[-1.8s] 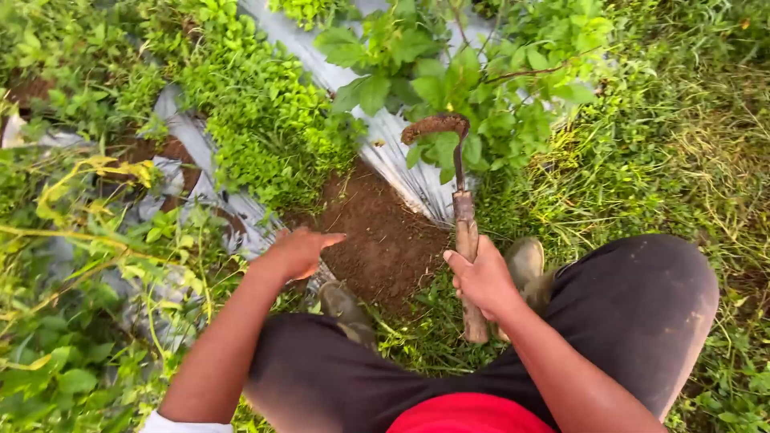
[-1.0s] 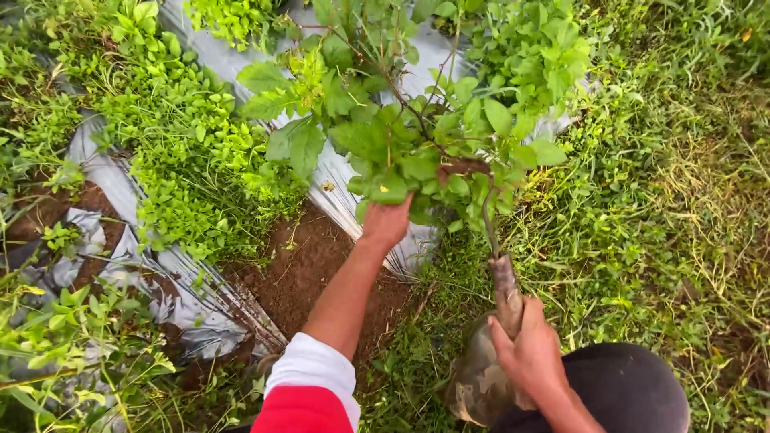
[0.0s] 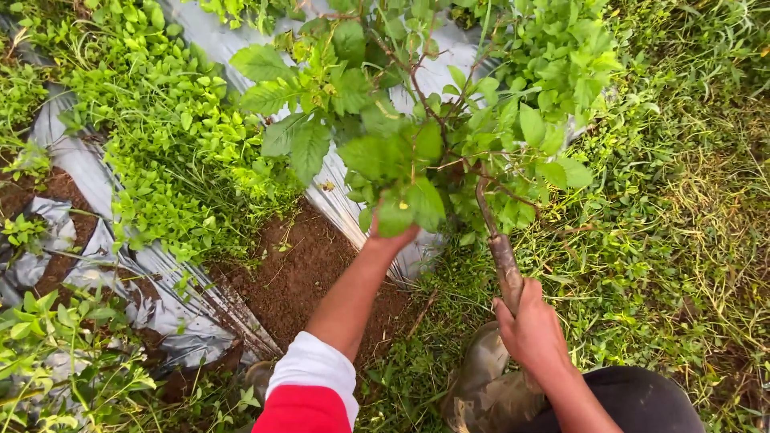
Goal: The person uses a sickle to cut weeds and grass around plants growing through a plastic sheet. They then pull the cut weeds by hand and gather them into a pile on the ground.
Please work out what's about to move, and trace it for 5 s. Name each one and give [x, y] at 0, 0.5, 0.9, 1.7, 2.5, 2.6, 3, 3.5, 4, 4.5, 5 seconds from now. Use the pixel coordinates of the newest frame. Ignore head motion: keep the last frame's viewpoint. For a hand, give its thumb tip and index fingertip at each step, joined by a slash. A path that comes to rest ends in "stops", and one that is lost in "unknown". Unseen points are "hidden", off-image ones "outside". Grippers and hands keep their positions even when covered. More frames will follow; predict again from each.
sickle with wooden handle: [499, 248] [492, 251] [489, 247] [518, 246] [523, 244] [523, 241] [508, 241] [495, 242] [572, 223] [591, 231] [527, 244]
bunch of leafy weeds with roots: [395, 180] [379, 203] [370, 202] [378, 194] [379, 184] [379, 179] [371, 186] [365, 197] [366, 190] [393, 196] [365, 188]
dry brown branching stem: [438, 120] [438, 120] [438, 120] [438, 120] [407, 74] [410, 64] [379, 78] [336, 162] [389, 123] [396, 116] [353, 139]
left hand: [401, 213]/[422, 194] [397, 217]/[392, 215] [425, 213]/[410, 203] [429, 169]/[427, 164] [421, 164]/[424, 164] [416, 173]/[421, 162] [413, 163]/[415, 164] [403, 202]/[404, 191] [406, 204]/[406, 176] [458, 242]/[465, 235] [418, 200]/[419, 192]
right hand: [499, 303]/[517, 296] [503, 310]/[517, 298] [493, 302]/[513, 292] [513, 304]/[534, 297] [517, 299]/[536, 293] [517, 298]/[536, 291] [504, 296]/[520, 290] [499, 297]/[510, 292] [539, 276]/[557, 278] [556, 286]/[573, 284] [521, 301]/[532, 294]

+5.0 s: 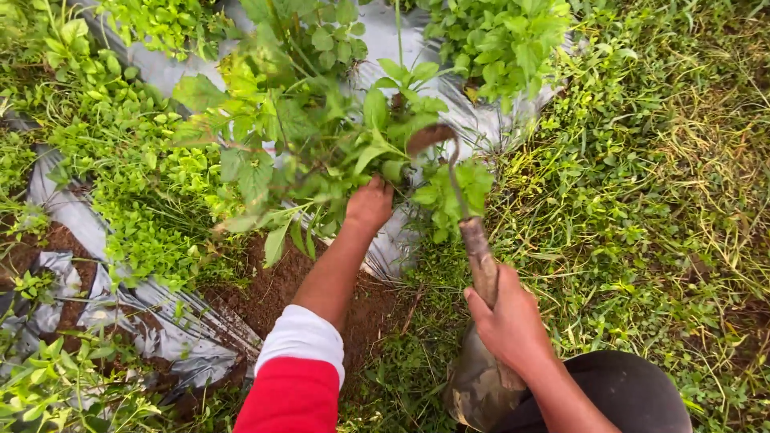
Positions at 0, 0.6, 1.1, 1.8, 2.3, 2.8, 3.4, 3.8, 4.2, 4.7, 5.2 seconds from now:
sickle with wooden handle: [472, 233] [470, 222] [466, 232] [458, 221] [437, 228] [438, 221] [427, 222] [433, 212] [436, 207] [419, 231] [441, 210]
bunch of leafy weeds with roots: [343, 190] [346, 187] [345, 183] [343, 192] [340, 192] [341, 200] [339, 200] [338, 196] [337, 203] [336, 206] [337, 213]
dry brown branching stem: [301, 150] [318, 137] [321, 131] [313, 171] [308, 185] [304, 198] [303, 200] [300, 195] [299, 204] [298, 208] [298, 216]
left hand: [383, 197]/[386, 188] [410, 188]/[407, 193] [413, 168]/[409, 162] [410, 176]/[393, 168] [400, 182]/[388, 173] [393, 191]/[391, 190] [392, 191]/[390, 194] [389, 189]/[388, 192] [389, 191]/[388, 193] [385, 190]/[384, 193] [393, 197]/[383, 191]
right hand: [469, 294]/[483, 284] [458, 281]/[483, 274] [456, 291]/[480, 285] [448, 276]/[467, 272] [439, 281]/[454, 275] [436, 271]/[450, 266] [433, 268]/[441, 263] [436, 262]/[445, 254] [433, 253]/[443, 247] [423, 277]/[435, 268] [434, 266]/[442, 255]

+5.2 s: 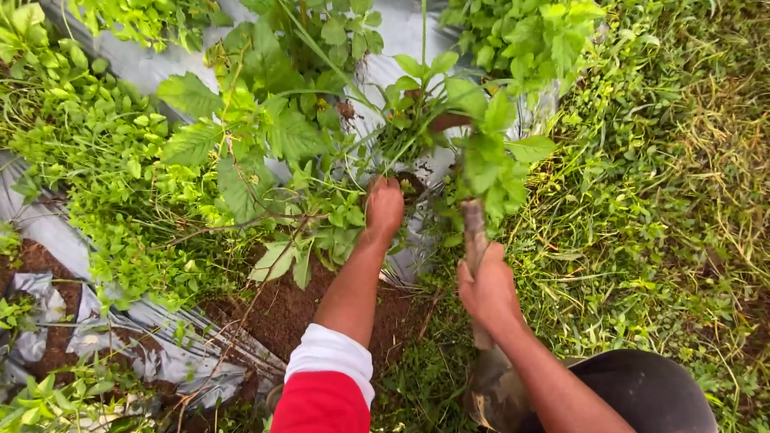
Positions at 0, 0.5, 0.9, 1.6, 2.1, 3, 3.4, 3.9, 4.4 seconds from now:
sickle with wooden handle: [472, 214] [448, 241] [461, 221] [462, 221] [470, 205] [449, 221] [451, 223] [455, 210] [463, 214]
dry brown branching stem: [306, 218] [299, 225] [292, 223] [285, 218] [307, 212] [307, 231] [303, 232] [306, 230] [298, 238]
left hand: [403, 191]/[392, 185] [400, 190]/[389, 187] [400, 188]/[389, 187] [384, 182]/[378, 179] [403, 185]/[382, 169] [394, 193]/[393, 192] [395, 197]/[395, 194] [398, 204]/[398, 205] [398, 198]/[384, 194]
right hand: [468, 275]/[473, 262] [464, 291]/[464, 280] [462, 280]/[469, 267] [461, 285]/[472, 269] [478, 279]/[496, 263] [466, 267]/[472, 259] [475, 265]/[479, 252] stops

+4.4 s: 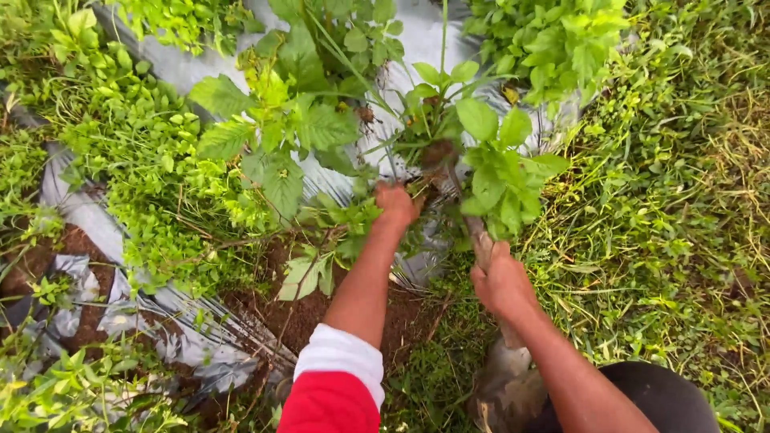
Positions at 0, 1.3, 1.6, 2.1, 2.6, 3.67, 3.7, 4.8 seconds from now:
sickle with wooden handle: [473, 223] [456, 226] [458, 229] [467, 220] [465, 224] [506, 213] [508, 210] [662, 263]
bunch of leafy weeds with roots: [350, 223] [355, 232] [354, 229] [353, 227] [355, 225] [399, 179] [402, 176] [480, 315]
dry brown branching stem: [313, 238] [331, 264] [328, 264] [326, 266] [311, 269] [364, 206] [365, 205] [379, 184]
left hand: [413, 203]/[398, 199] [411, 218]/[411, 216] [411, 219]/[409, 215] [412, 227]/[412, 214] [405, 219]/[404, 202] [416, 190]/[418, 156] [422, 198]/[426, 161] [474, 357]/[499, 317]
right hand: [482, 276]/[488, 262] [479, 281]/[486, 265] [482, 282]/[488, 265] [483, 278]/[487, 261] [486, 281]/[489, 264] [503, 291]/[525, 273] [504, 291]/[528, 272] [620, 346]/[640, 334]

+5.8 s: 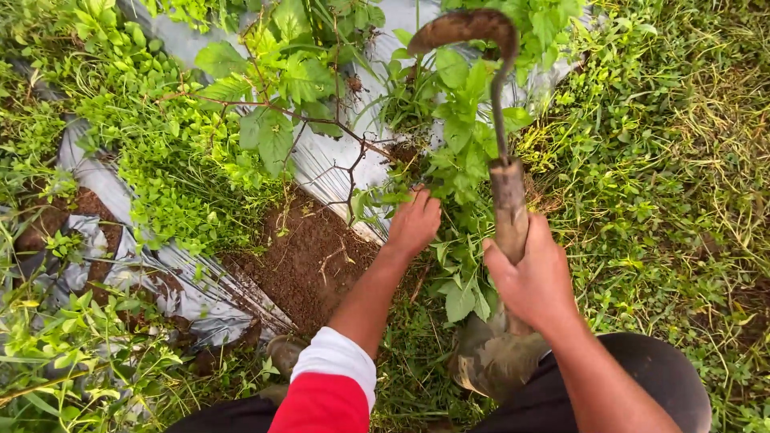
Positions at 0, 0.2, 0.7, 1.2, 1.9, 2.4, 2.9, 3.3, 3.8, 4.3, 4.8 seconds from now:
sickle with wooden handle: [507, 180] [497, 197] [499, 189] [493, 181] [490, 179] [493, 175] [457, 196] [455, 188] [446, 192] [452, 159] [462, 163]
dry brown branching stem: [361, 142] [361, 142] [361, 142] [361, 142] [361, 142] [361, 142] [327, 151] [326, 111] [327, 134] [366, 134] [366, 134]
left hand: [436, 212]/[433, 208] [419, 212]/[416, 201] [420, 201]/[417, 197] [448, 194]/[435, 155] [458, 265]/[459, 264] [441, 193]/[441, 187] [391, 175]/[394, 169] [395, 170]/[396, 156] [395, 170]/[395, 169] [425, 191]/[428, 187] [407, 183]/[385, 172]
right hand: [487, 252]/[510, 238] [480, 259]/[505, 247] [485, 250]/[509, 241] [491, 241]/[514, 233] [485, 240]/[511, 232] [482, 239]/[508, 234] [454, 253]/[477, 246] [452, 243]/[475, 238] [445, 244]/[466, 239] [448, 217]/[473, 210] [462, 223]/[481, 215]

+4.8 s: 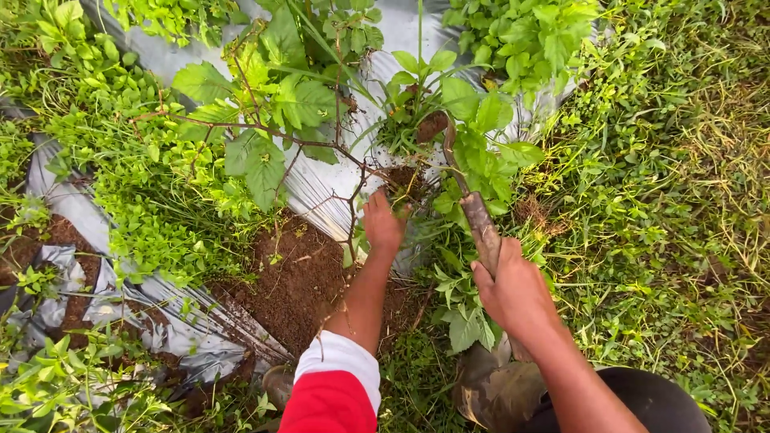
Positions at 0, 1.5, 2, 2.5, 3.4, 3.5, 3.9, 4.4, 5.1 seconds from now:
small green weed sprig: [361, 241] [409, 249] [407, 235] [398, 226] [419, 259] [422, 259] [425, 249] [424, 269] [415, 326]
left hand: [407, 209]/[383, 197] [413, 217]/[397, 212] [394, 215]/[394, 216] [375, 216]/[381, 215] [414, 216]/[404, 215] [414, 220]/[404, 218] [416, 234]/[409, 223] [429, 293]/[430, 285] [407, 236]/[397, 218]

